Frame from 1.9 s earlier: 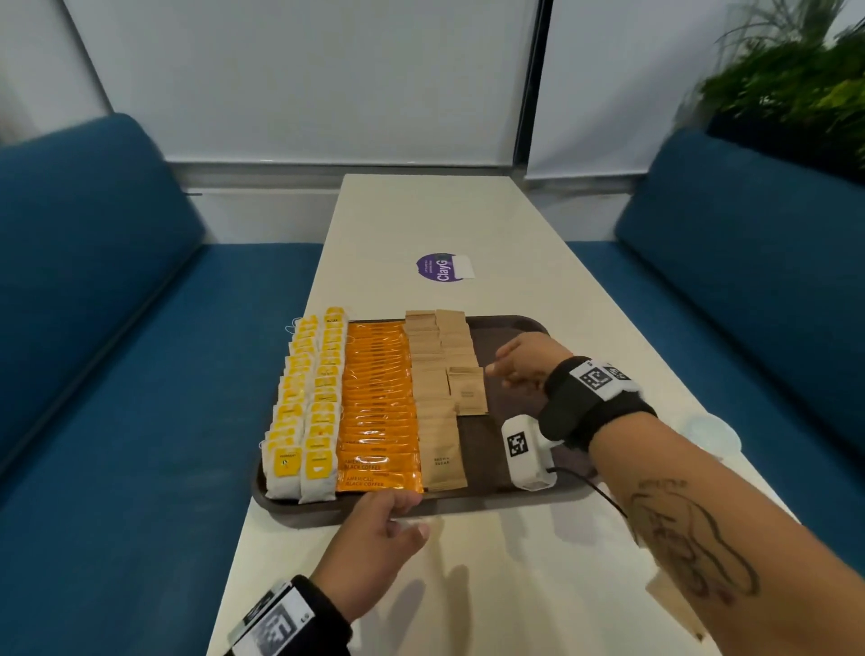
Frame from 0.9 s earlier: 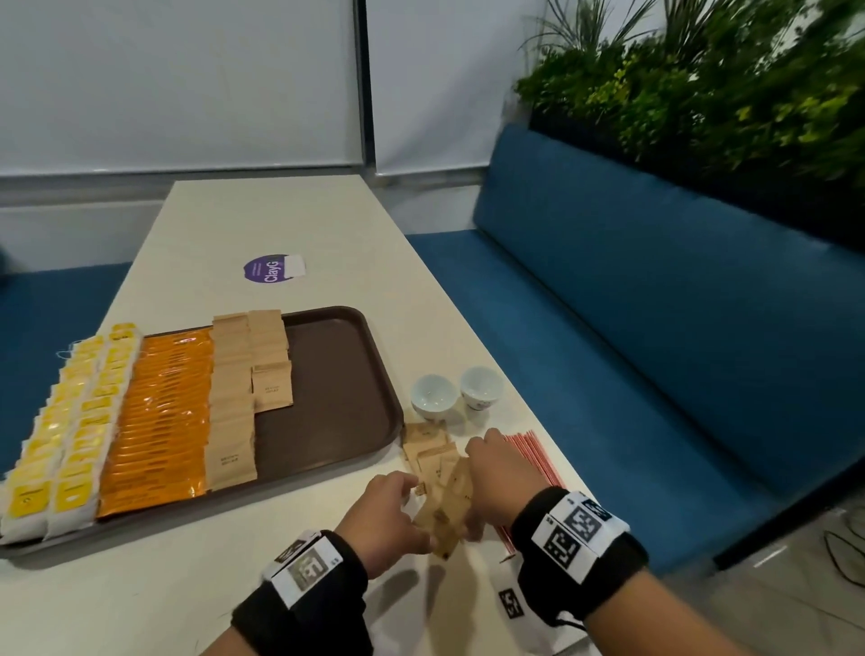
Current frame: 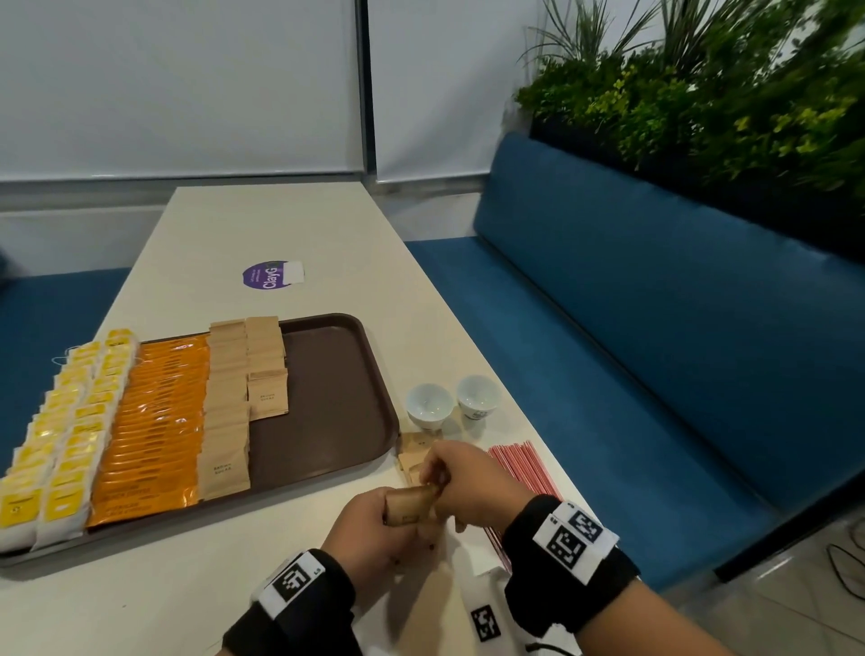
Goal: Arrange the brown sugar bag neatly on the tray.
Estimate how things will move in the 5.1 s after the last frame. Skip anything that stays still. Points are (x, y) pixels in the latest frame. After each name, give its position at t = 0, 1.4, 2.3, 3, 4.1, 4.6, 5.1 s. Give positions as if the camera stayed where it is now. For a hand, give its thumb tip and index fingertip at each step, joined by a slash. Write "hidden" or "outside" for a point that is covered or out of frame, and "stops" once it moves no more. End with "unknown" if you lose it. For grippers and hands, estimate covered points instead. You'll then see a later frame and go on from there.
stack of brown sugar packets: (412, 500) (311, 528) (209, 519) (176, 509) (208, 521) (201, 505) (187, 506)
brown sugar packet: hidden hidden (247, 503) (264, 405) (241, 407) (241, 407) hidden
brown sugar packet: hidden hidden hidden hidden (227, 510) (227, 494) (250, 415)
left hand: (417, 543)/(428, 530) (315, 526)/(322, 489) (239, 499)/(229, 477) (199, 501)/(190, 480) (210, 522)/(226, 481) (220, 509)/(207, 479) (204, 503)/(187, 481)
right hand: (442, 508)/(424, 484) (392, 473)/(398, 477) (258, 531)/(278, 515) (281, 405)/(287, 409) (244, 511)/(257, 478) (244, 492)/(265, 459) (264, 406)/(265, 408)

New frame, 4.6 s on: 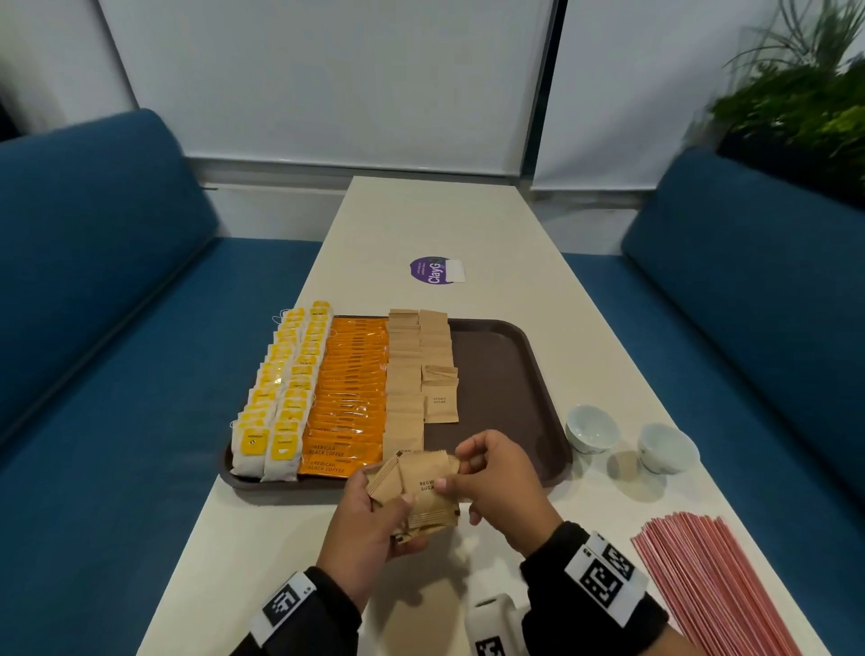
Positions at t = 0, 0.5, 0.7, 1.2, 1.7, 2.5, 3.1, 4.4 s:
stack of brown sugar packets: (416, 494) (397, 492) (396, 492) (387, 483) (384, 493) (382, 493) (401, 501) (381, 506)
brown sugar packet: (428, 487) (448, 414) (444, 406) (438, 402) (438, 402) hidden hidden hidden
brown sugar packet: hidden hidden hidden hidden (425, 457) (441, 426) (441, 428) hidden
brown sugar packet: hidden hidden hidden hidden hidden hidden (421, 485) (443, 435)
left hand: (411, 496)/(399, 463) (394, 484)/(380, 458) (392, 485)/(378, 459) (385, 476)/(371, 452) (385, 482)/(378, 462) (381, 491)/(376, 460) (397, 493)/(389, 469) (382, 496)/(380, 470)
right hand: (434, 486)/(454, 459) (453, 405)/(453, 408) (445, 403)/(452, 406) (417, 426)/(427, 423) (436, 451)/(445, 451) (438, 406)/(455, 410) (417, 511)/(442, 503) (445, 412)/(450, 408)

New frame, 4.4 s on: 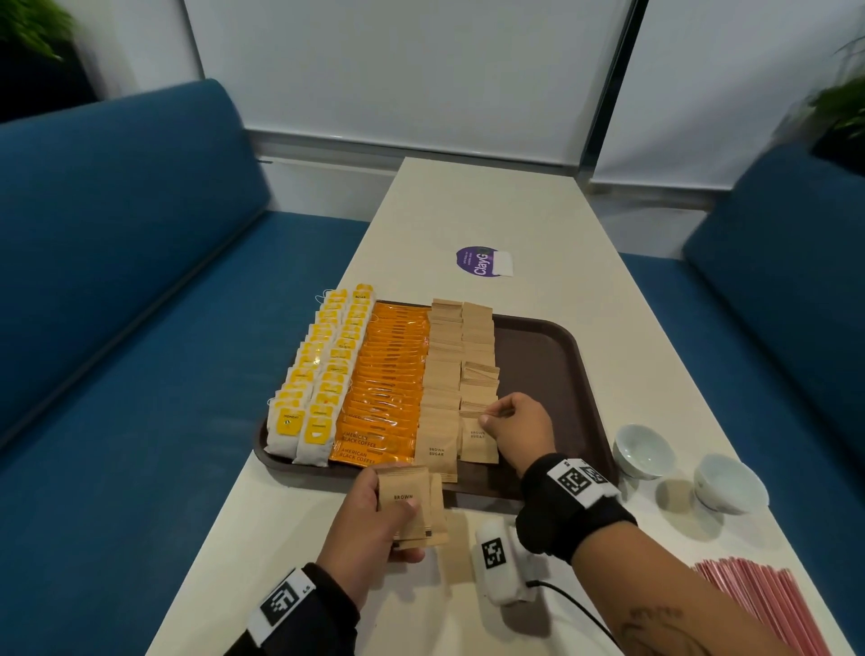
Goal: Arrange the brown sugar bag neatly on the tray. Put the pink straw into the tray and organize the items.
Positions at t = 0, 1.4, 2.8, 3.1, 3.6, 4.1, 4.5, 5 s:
bundle of pink straws: (764, 605) (764, 605) (764, 605) (764, 605) (764, 605) (764, 605) (764, 605) outside
left hand: (413, 496)/(412, 468) (424, 498)/(422, 462) (421, 503)/(414, 458) (418, 497)/(421, 458) (446, 490)/(433, 432) (456, 508)/(463, 485) (625, 607)/(621, 583) (726, 633)/(726, 636)
right hand: (483, 414)/(488, 410) (496, 424)/(502, 416) (492, 451)/(502, 438) (491, 446)/(506, 432) (492, 467)/(503, 450) (497, 465)/(512, 448) (701, 585)/(783, 552) (715, 636)/(756, 621)

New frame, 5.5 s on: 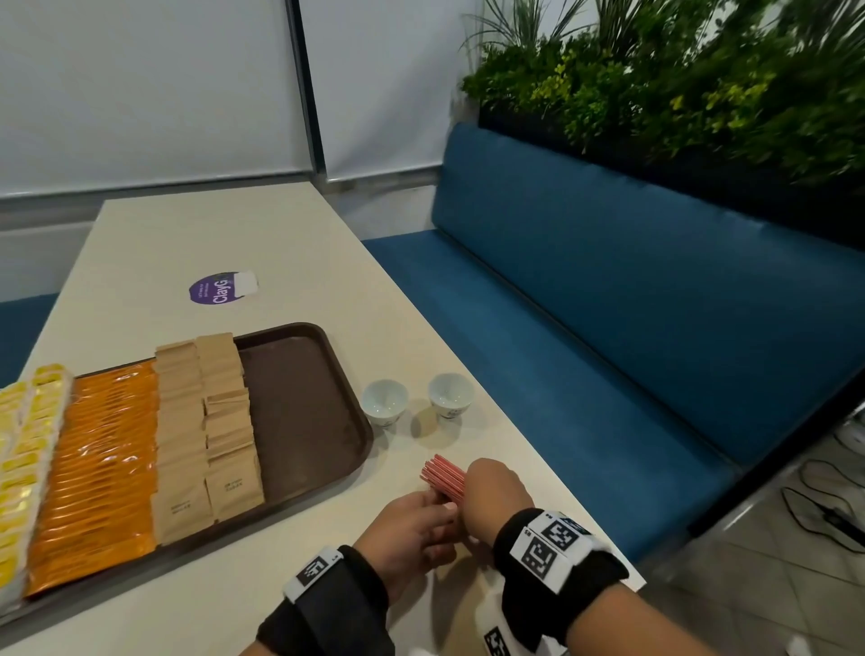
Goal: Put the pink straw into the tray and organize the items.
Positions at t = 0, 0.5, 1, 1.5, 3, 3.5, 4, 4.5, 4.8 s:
bundle of pink straws: (453, 482) (450, 481) (443, 488) (386, 464) (265, 509) (254, 502) (273, 383) (273, 372) (277, 379)
left hand: (456, 512)/(477, 503) (452, 518)/(474, 502) (440, 532)/(456, 521) (355, 498)/(399, 526) (308, 502)/(305, 499) (288, 484)/(279, 477) (265, 374)/(253, 370) (267, 395)/(286, 387) (274, 392)/(285, 391)
right hand: (466, 493)/(470, 489) (462, 496)/(467, 487) (453, 492)/(462, 483) (370, 458)/(367, 442) (267, 530)/(242, 537) (252, 564)/(232, 548) (259, 399)/(256, 406) (262, 383)/(283, 387) (286, 386)/(308, 376)

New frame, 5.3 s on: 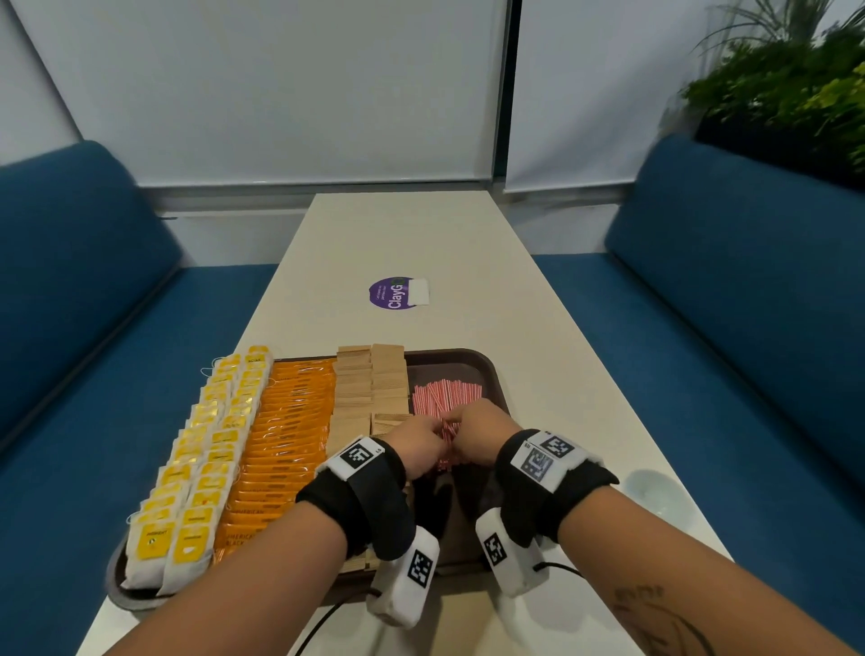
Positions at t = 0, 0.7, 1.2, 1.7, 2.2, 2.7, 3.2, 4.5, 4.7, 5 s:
brown plastic tray: (335, 457) (335, 457) (335, 457) (335, 457) (335, 457) (344, 462) (341, 451) (390, 373) stops
bundle of pink straws: (446, 414) (442, 417) (439, 418) (442, 421) (446, 420) (478, 350) stops
small white cup: (566, 489) (566, 489) (566, 489) (566, 489) (566, 489) (566, 489) (566, 489) (566, 489) (588, 489) (605, 461)
small white cup: (658, 496) (658, 496) (658, 496) (658, 496) (658, 496) (658, 496) (658, 496) (658, 496) (629, 495) (625, 417)
left hand: (446, 447)/(451, 437) (437, 451)/(448, 441) (443, 467)/(446, 464) (461, 486)/(467, 481) (476, 470)/(483, 469) (298, 566)/(307, 548) (212, 567)/(228, 565) (540, 519)/(521, 424) (600, 547)/(578, 442) (607, 485)/(588, 426)
right hand: (449, 446)/(439, 421) (475, 441)/(454, 435) (464, 445)/(439, 424) (448, 406)/(446, 387) (442, 399)/(442, 368) (440, 542)/(442, 528) (437, 538)/(431, 532) (622, 496)/(582, 417) (651, 551)/(612, 472) (649, 453)/(624, 405)

